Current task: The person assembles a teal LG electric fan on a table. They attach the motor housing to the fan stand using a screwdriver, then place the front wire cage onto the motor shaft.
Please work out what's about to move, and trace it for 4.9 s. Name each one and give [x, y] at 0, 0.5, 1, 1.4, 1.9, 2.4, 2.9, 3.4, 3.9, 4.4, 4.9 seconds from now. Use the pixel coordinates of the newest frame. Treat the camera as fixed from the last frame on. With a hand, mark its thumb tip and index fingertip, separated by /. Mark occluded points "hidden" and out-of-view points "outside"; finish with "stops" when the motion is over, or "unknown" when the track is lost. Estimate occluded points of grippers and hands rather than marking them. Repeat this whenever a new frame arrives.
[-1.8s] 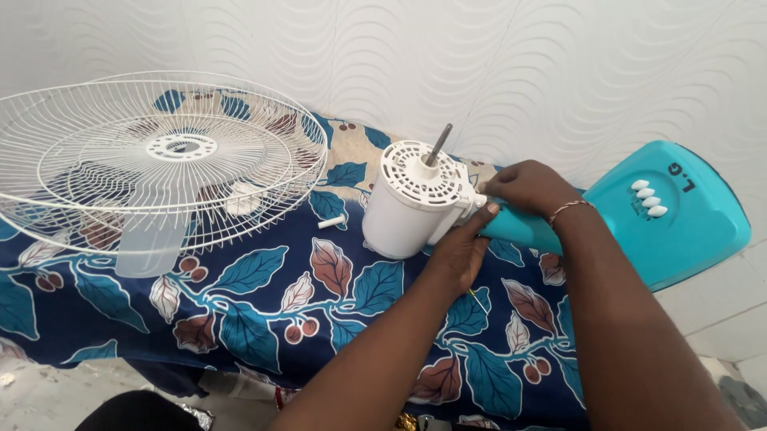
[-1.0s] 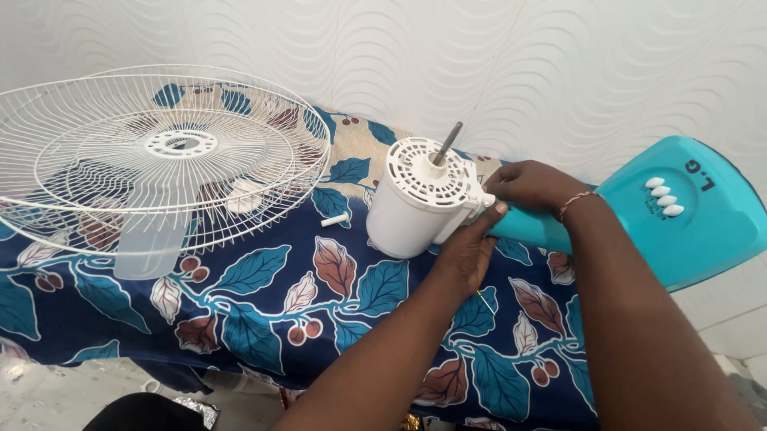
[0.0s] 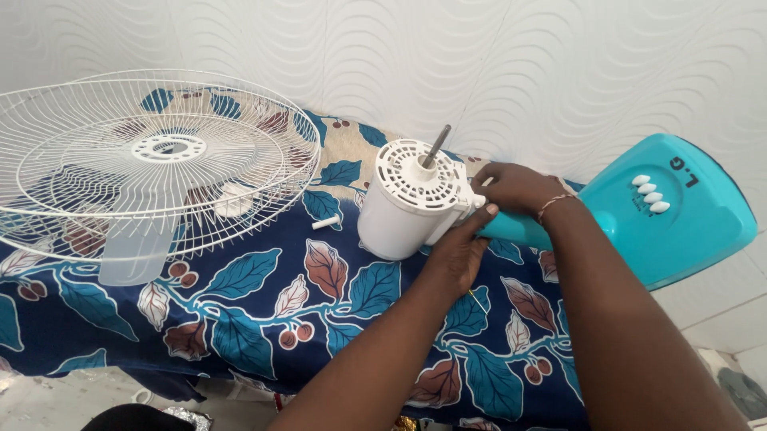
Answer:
teal fan stand with white motor housing: [536, 232] [536, 232] [536, 231] [543, 231] [535, 233] [534, 235] [536, 230] [534, 236] [531, 235] [590, 235] [606, 275]
left hand: [492, 210]/[489, 194] [492, 208]/[488, 193] [491, 209]/[484, 193] [490, 208]/[487, 194] [490, 207]/[486, 195] [489, 209]/[491, 197] [486, 206]/[487, 196] [486, 209]/[486, 195] [486, 209]/[485, 196] [493, 228]/[493, 222] [428, 297]/[371, 189]
right hand: [476, 192]/[477, 187] [479, 190]/[483, 185] [473, 190]/[485, 187] [486, 190]/[489, 189] [482, 184]/[486, 186] [485, 184]/[484, 176] [500, 183]/[486, 167] [488, 191]/[484, 179] [492, 196]/[482, 186] [489, 242]/[485, 188] [488, 267]/[489, 209]

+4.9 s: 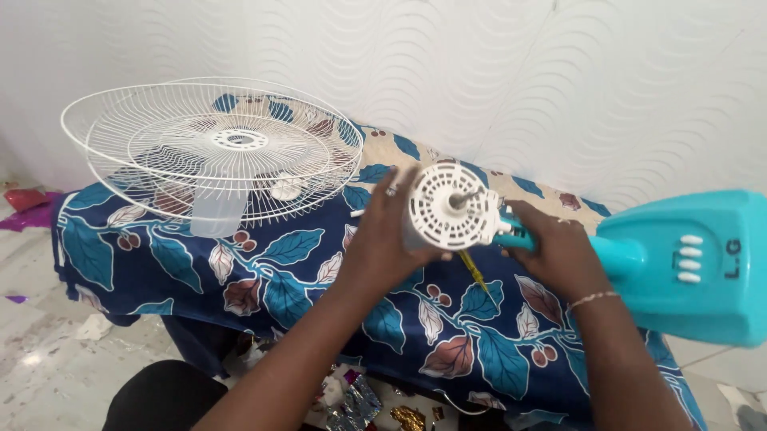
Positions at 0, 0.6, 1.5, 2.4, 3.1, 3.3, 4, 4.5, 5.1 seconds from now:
teal fan stand with white motor housing: [603, 255] [596, 291] [607, 293] [614, 291] [613, 293] [609, 290] [580, 295] [568, 292] [567, 294]
left hand: [451, 262]/[412, 169] [408, 302]/[414, 244] [510, 258]/[504, 241] [507, 251]/[505, 224] [505, 246]/[510, 237] [506, 254]/[507, 230] [495, 249]/[498, 203] [498, 245]/[501, 205] [499, 243]/[503, 212]
right hand: [502, 252]/[506, 202] [504, 280]/[512, 242] [520, 260]/[527, 228] [539, 268]/[531, 232] [548, 267]/[540, 227] [526, 264]/[526, 230] [520, 267]/[514, 240] [520, 232]/[539, 238] [522, 241]/[516, 230]

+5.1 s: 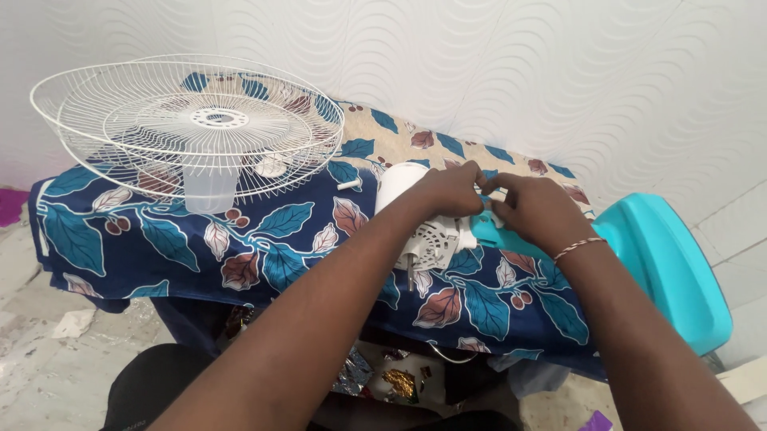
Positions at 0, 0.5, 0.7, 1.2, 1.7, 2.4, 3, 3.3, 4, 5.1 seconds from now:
teal fan stand with white motor housing: [539, 249] [547, 251] [548, 253] [543, 250] [556, 237] [563, 234] [530, 237] stops
yellow-handled screwdriver: hidden hidden hidden hidden hidden [494, 252] [564, 219] [555, 152] [543, 166] [569, 161]
left hand: [478, 210]/[479, 182] [478, 210]/[481, 186] [481, 209]/[480, 186] [477, 210]/[482, 188] [478, 204]/[484, 189] [475, 208]/[493, 204] [481, 208]/[490, 199] stops
right hand: [499, 204]/[493, 195] [508, 210]/[524, 218] [509, 218]/[491, 202] [514, 197]/[518, 185] [474, 257]/[479, 243] [524, 233]/[522, 231] [580, 191]/[553, 180] [557, 162]/[535, 167] [555, 153]/[529, 161] [528, 157]/[515, 173]

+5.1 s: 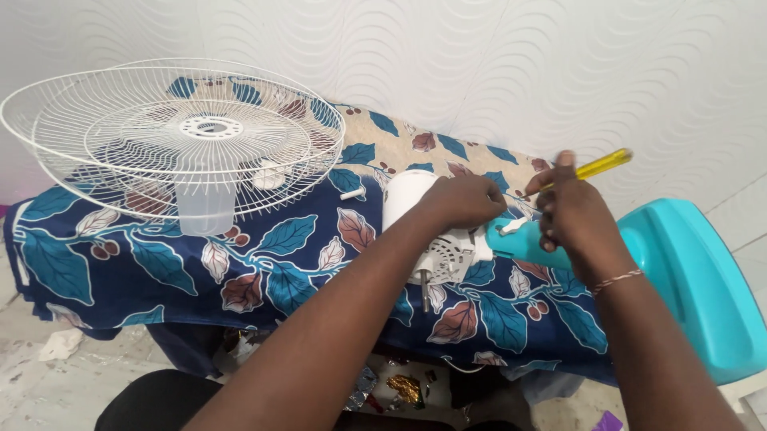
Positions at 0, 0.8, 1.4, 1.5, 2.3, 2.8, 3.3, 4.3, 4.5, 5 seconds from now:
teal fan stand with white motor housing: [542, 249] [538, 247] [536, 245] [536, 246] [550, 247] [564, 251] [564, 254] [570, 258] stops
yellow-handled screwdriver: [587, 170] [533, 184] [528, 190] [528, 190] [518, 197] [517, 209] [502, 212] [511, 206] stops
left hand: [501, 210]/[495, 205] [496, 211]/[495, 201] [499, 206]/[495, 201] [498, 207]/[494, 201] [499, 206]/[497, 202] [496, 204]/[492, 200] [506, 205]/[485, 209] [497, 215]/[484, 214] stops
right hand: [544, 166]/[528, 181] [530, 180]/[542, 154] [524, 190]/[535, 165] [526, 190]/[533, 163] [525, 193]/[517, 167] [529, 210]/[520, 198] [517, 195]/[519, 194] [523, 197]/[519, 194] [512, 199]/[515, 197] [505, 197]/[534, 200]

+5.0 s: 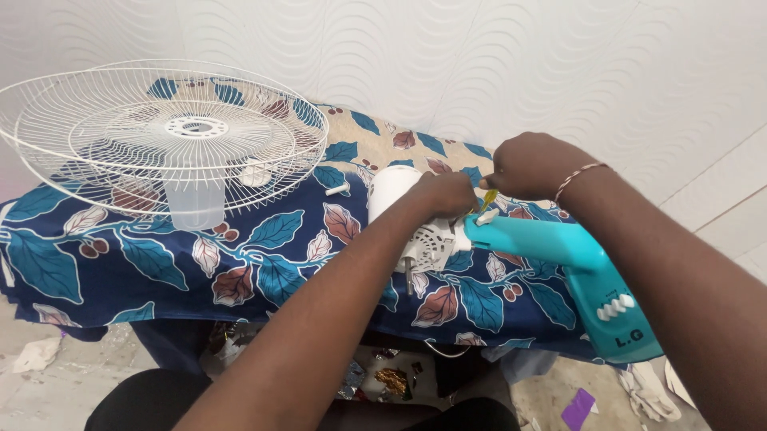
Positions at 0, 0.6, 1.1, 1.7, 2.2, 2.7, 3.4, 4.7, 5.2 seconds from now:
teal fan stand with white motor housing: [545, 239] [541, 234] [531, 246] [527, 244] [519, 237] [516, 239] [592, 247] [588, 244] [525, 244]
yellow-handled screwdriver: [490, 195] [551, 175] [540, 194] [526, 218] [540, 217] [539, 226] [519, 224] [509, 210] [535, 209]
left hand: [475, 208]/[465, 205] [477, 223]/[473, 211] [476, 215]/[477, 196] [479, 208]/[480, 194] [478, 207]/[479, 194] [477, 206]/[480, 193] [478, 206]/[480, 195] [473, 199]/[476, 193] [479, 206]/[478, 195]
right hand: [485, 183]/[511, 184] [526, 180]/[530, 176] [492, 222]/[512, 218] [500, 231]/[494, 209] [520, 222]/[506, 190] [520, 225]/[508, 196] [486, 221]/[511, 221] [489, 209]/[510, 216] [516, 212]/[521, 202]

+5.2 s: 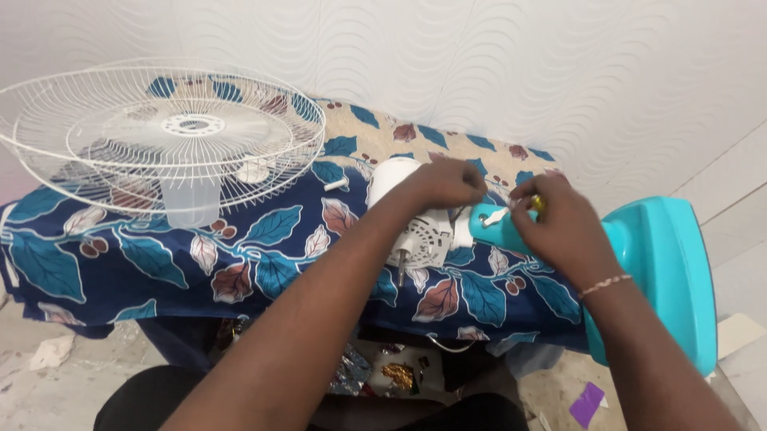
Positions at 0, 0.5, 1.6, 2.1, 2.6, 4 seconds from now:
teal fan stand with white motor housing: [527, 241] [586, 237] [572, 237] [559, 235] [555, 231] [547, 206]
yellow-handled screwdriver: [535, 205] [530, 228] [522, 240] [489, 269] [513, 274] [540, 258]
white plastic wing knob: [495, 217] [495, 211] [493, 214] [496, 215] [493, 209] [486, 200]
left hand: [480, 202]/[479, 191] [492, 238]/[483, 197] [491, 230]/[478, 193] [482, 229]/[483, 195] [482, 224]/[490, 199] [476, 210]/[477, 181]
right hand: [515, 208]/[521, 197] [518, 234]/[505, 195] [505, 230]/[504, 215] [479, 258]/[500, 217] [492, 261]/[497, 245] [532, 214]/[532, 220]

